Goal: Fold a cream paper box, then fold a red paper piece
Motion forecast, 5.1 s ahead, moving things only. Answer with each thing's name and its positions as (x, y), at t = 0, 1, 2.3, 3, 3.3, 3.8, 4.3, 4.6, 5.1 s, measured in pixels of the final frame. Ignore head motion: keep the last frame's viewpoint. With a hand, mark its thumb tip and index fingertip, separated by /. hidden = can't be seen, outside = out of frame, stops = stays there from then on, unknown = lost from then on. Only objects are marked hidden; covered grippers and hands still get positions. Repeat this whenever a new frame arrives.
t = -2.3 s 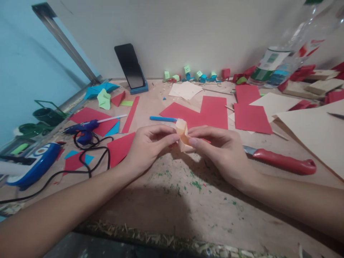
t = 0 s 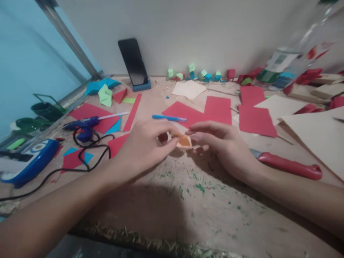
small cream paper box: (183, 140) (184, 146) (184, 152) (179, 150) (184, 151) (192, 141) (193, 146) (194, 145) (191, 149)
left hand: (180, 138)/(182, 145) (179, 139)/(185, 144) (182, 143)/(190, 148) (176, 146)/(195, 121) (180, 147)/(197, 122) (190, 144)/(193, 139) (190, 146)/(192, 147) stops
right hand: (190, 135)/(189, 131) (189, 142)/(184, 138) (182, 154)/(180, 148) (181, 151)/(180, 154) (183, 150)/(182, 154) (193, 137)/(193, 140) (193, 141)/(191, 146) (192, 141)/(191, 147) (193, 143)/(190, 150)

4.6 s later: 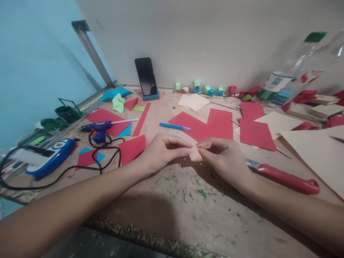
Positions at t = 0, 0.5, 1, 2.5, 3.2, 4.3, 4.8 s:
small cream paper box: (197, 153) (194, 156) (195, 151) (189, 164) (189, 164) (187, 156) (192, 165)
left hand: (194, 153)/(195, 152) (193, 152)/(193, 153) (191, 150)/(190, 153) (189, 162)/(190, 166) (189, 160)/(184, 167) (183, 153)/(179, 158) (188, 160)/(184, 166)
right hand: (195, 149)/(194, 154) (196, 151)/(194, 157) (193, 148)/(195, 148) (193, 159)/(191, 162) (201, 160)/(192, 168) (192, 151)/(187, 151) (188, 165)/(182, 167)

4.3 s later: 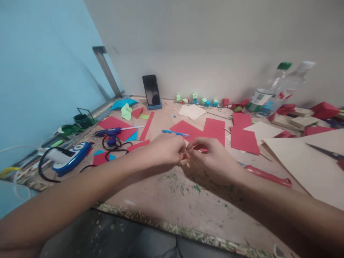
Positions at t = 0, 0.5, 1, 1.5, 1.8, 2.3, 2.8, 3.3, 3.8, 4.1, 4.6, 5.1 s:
small cream paper box: (185, 157) (189, 164) (191, 168) (191, 170) (196, 160) (197, 165) (197, 164) (197, 162) (198, 159) stops
left hand: (182, 155)/(179, 159) (186, 160)/(183, 165) (188, 163)/(188, 167) (188, 166)/(194, 167) (189, 161)/(192, 157) (192, 171)/(198, 175) (192, 171)/(195, 175) (191, 170)/(193, 166) (200, 172)/(194, 156) (196, 166)/(195, 155) stops
right hand: (189, 152)/(185, 153) (185, 163)/(181, 165) (188, 167)/(183, 167) (191, 171)/(183, 167) (200, 162)/(192, 155) (201, 165)/(194, 156) (201, 166)/(194, 155) (202, 165)/(195, 155) (202, 163)/(199, 152) (200, 164)/(197, 152) (197, 166)/(197, 152) (196, 165)/(196, 154)

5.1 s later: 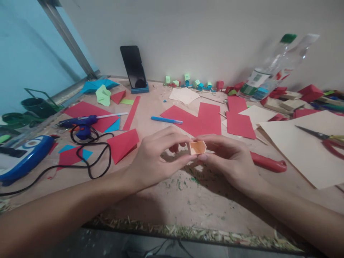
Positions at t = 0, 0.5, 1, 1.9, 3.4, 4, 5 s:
small cream paper box: (198, 148) (198, 147) (197, 149) (191, 146) (189, 140) (191, 145) (192, 154)
left hand: (197, 155)/(194, 147) (194, 154)/(195, 145) (191, 153)/(199, 144) (192, 154)/(191, 145) (188, 141)/(184, 134) (192, 144)/(188, 140) (196, 156)/(192, 150)
right hand: (197, 157)/(196, 142) (203, 149)/(197, 138) (203, 145)/(191, 144) (195, 151)/(191, 145) (201, 148)/(193, 144) (194, 162)/(183, 149) (192, 162)/(184, 163)

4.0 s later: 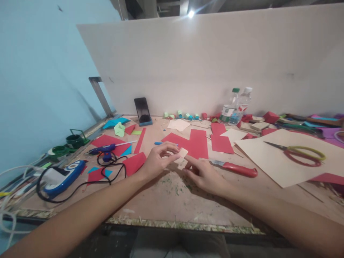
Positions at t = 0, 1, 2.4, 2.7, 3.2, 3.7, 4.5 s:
small cream paper box: (182, 158) (184, 165) (183, 167) (179, 173) (179, 184) (178, 186) (180, 179)
left hand: (181, 156)/(179, 154) (185, 165)/(184, 163) (184, 171)/(179, 166) (179, 171)/(179, 170) (179, 178)/(180, 178) (178, 180)/(179, 180) (179, 174)/(178, 173)
right hand: (186, 171)/(177, 162) (184, 170)/(179, 172) (186, 174)/(188, 174) (190, 179)/(184, 180) (192, 188)/(178, 188) (190, 188)/(178, 190) (197, 178)/(185, 181)

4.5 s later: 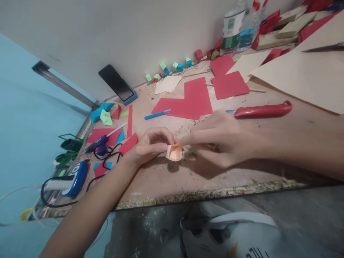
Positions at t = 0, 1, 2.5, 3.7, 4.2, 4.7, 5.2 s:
small cream paper box: (174, 153) (179, 140) (185, 138) (189, 140) (188, 140) (189, 139) (183, 129)
left hand: (170, 149)/(172, 146) (175, 143)/(170, 137) (184, 142)/(180, 140) (186, 144)/(186, 144) (187, 144)/(187, 146) (189, 145)/(188, 145) (184, 138)/(180, 129)
right hand: (196, 145)/(182, 153) (182, 134)/(183, 136) (188, 134)/(187, 140) (194, 136)/(199, 146) (195, 136)/(201, 145) (197, 136)/(199, 145) (186, 124)/(185, 126)

